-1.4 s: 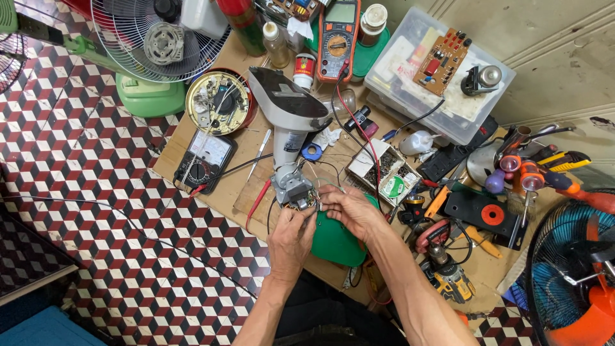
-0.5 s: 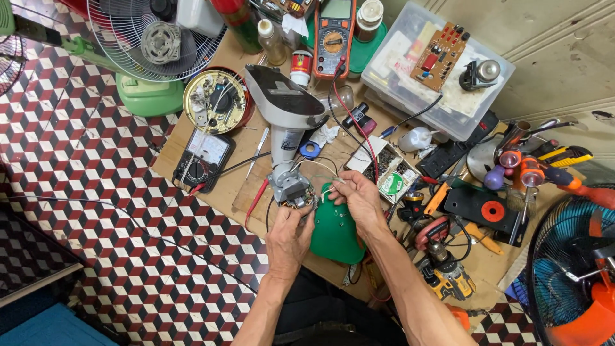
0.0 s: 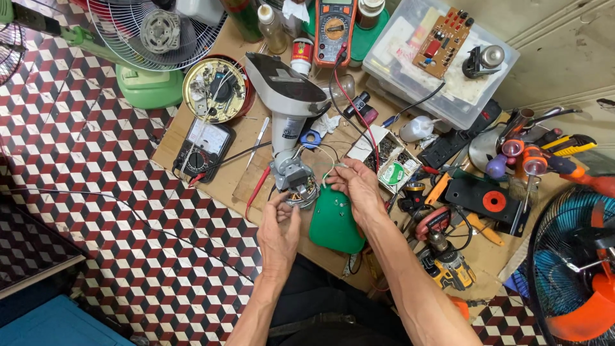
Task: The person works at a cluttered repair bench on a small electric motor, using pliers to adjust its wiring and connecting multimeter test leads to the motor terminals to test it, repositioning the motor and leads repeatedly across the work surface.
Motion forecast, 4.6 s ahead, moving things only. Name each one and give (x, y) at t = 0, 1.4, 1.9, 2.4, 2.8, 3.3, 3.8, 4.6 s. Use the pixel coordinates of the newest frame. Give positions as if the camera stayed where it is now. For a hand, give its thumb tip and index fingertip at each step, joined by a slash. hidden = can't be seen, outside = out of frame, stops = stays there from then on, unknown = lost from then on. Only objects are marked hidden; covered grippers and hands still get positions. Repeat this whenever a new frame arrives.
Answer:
grey fan motor on its stand: (296, 182) (292, 189) (299, 189) (297, 188) (296, 190) (294, 193) (297, 191) (305, 197)
left hand: (299, 209)/(286, 193) (291, 188)/(276, 173) (298, 181)/(290, 167) (293, 183)/(288, 172) (290, 189)/(283, 177) (291, 190)/(283, 178) (294, 184)/(288, 173) (300, 190)/(301, 170)
right hand: (338, 167)/(338, 162) (327, 198)/(321, 198) (323, 196)/(318, 197) (326, 197)/(321, 198) (319, 202)/(317, 203) (311, 200)/(313, 191) (319, 187)/(320, 183) (320, 188)/(323, 182)

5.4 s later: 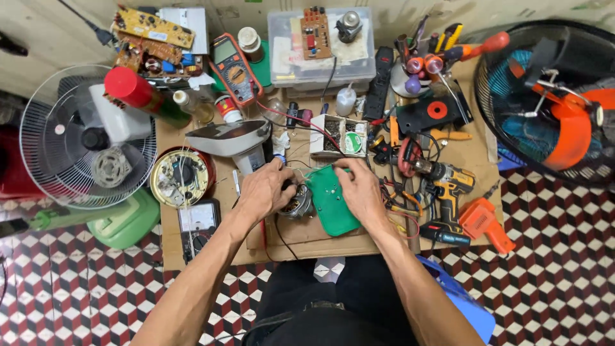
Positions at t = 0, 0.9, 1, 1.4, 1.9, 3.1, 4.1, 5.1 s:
orange-handled cutting pliers: (354, 179) (354, 179) (354, 179) (354, 182) (332, 214) (317, 210) stops
right hand: (335, 172)/(334, 167) (358, 203)/(366, 190) (349, 197)/(360, 177) (355, 193)/(364, 182) (329, 218)/(321, 229) (316, 216)/(318, 202) (309, 216)/(308, 209) (307, 213)/(310, 216)

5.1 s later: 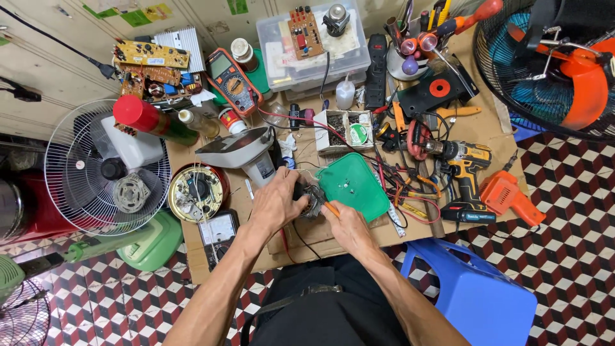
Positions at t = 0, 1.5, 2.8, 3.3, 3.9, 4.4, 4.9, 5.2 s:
orange-handled cutting pliers: (329, 207) (326, 208) (359, 186) stops
left hand: (306, 199)/(298, 181) (303, 194)/(299, 187) (300, 221)/(299, 216) (308, 202)/(313, 198) (309, 200)/(311, 201) (301, 221)/(315, 216) (322, 208)/(337, 208) (320, 204)/(335, 205)
right hand: (324, 207)/(327, 211) (320, 210)/(328, 221) (359, 206)/(375, 183) (453, 160)/(459, 139) (435, 100)/(434, 97) (399, 120)/(395, 106) (405, 99)/(403, 91) (406, 96)/(415, 98)

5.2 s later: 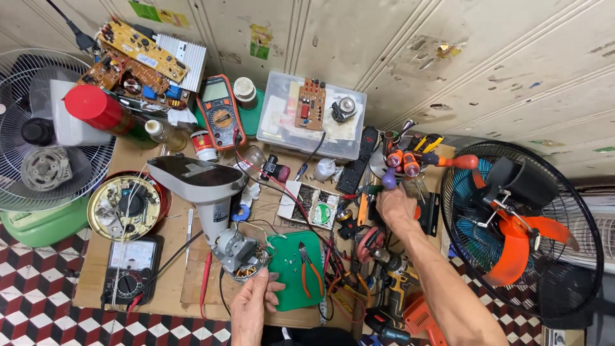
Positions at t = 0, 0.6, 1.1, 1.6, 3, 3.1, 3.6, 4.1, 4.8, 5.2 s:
dark green utility knife: hidden hidden hidden (318, 293) (290, 257) (292, 254) (291, 259) (308, 263) (299, 258) (299, 259)
left hand: (261, 274)/(276, 279) (260, 286)/(273, 291) (301, 289)/(310, 292) (309, 293)/(317, 290) (256, 279)/(249, 266) (258, 273)/(253, 263) (271, 261)/(271, 249) (273, 252)/(274, 239) (272, 251)/(272, 245) (275, 252)/(273, 247)
right hand: (379, 197)/(385, 201) (377, 189)/(379, 191) (382, 222)/(382, 207) (327, 323)/(319, 306) (271, 251)/(274, 254) (274, 253)/(275, 254) (276, 250)/(276, 247) (304, 239)/(292, 236) (282, 264)/(280, 237) (284, 263)/(279, 242)

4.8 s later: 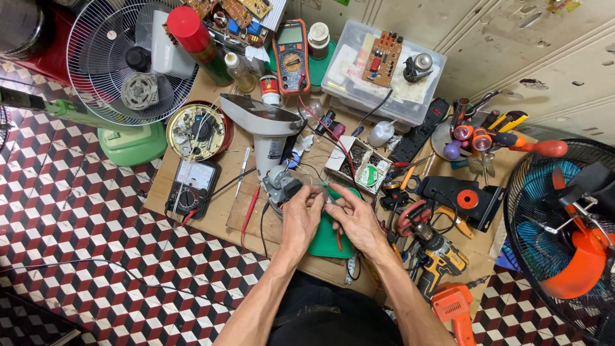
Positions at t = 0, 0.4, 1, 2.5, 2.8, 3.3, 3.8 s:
dark green utility knife: (342, 213) (342, 214) (358, 258) (331, 198) (322, 212) stops
left hand: (321, 195)/(321, 190) (323, 195)/(322, 191) (321, 198)/(321, 197) (324, 206)/(324, 203) (322, 204)/(323, 202) stops
right hand: (328, 209)/(330, 185) (330, 208)/(328, 190) (355, 255)/(355, 245) (333, 193)/(346, 190) (379, 273)/(381, 267) (385, 272)/(388, 262) (374, 269)/(376, 261)

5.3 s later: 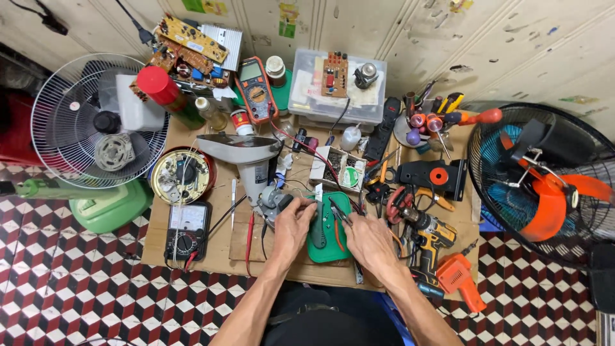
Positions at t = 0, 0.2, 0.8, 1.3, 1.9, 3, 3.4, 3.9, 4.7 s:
dark green utility knife: (318, 219) (318, 219) (318, 219) (318, 219) (318, 219) (318, 219) (317, 207) (316, 201) (312, 243)
yellow-handled wire stripper: (347, 220) (340, 213) (331, 212) (333, 212) (335, 214) (380, 229) (384, 233) stops
left hand: (314, 206)/(313, 206) (315, 206)/(314, 206) (315, 207)/(314, 204) (316, 208)/(315, 205) (320, 208)/(316, 206) (279, 239)/(284, 240) (293, 226)/(293, 220) (300, 212)/(297, 205) (288, 221)/(288, 214)
right hand: (345, 225)/(354, 224) (346, 224)/(350, 216) (340, 226)/(346, 209) (341, 224)/(348, 210) (350, 223)/(348, 214) (381, 228)/(389, 225) (314, 220)/(327, 190) (316, 217)/(331, 187) (312, 231)/(308, 217)

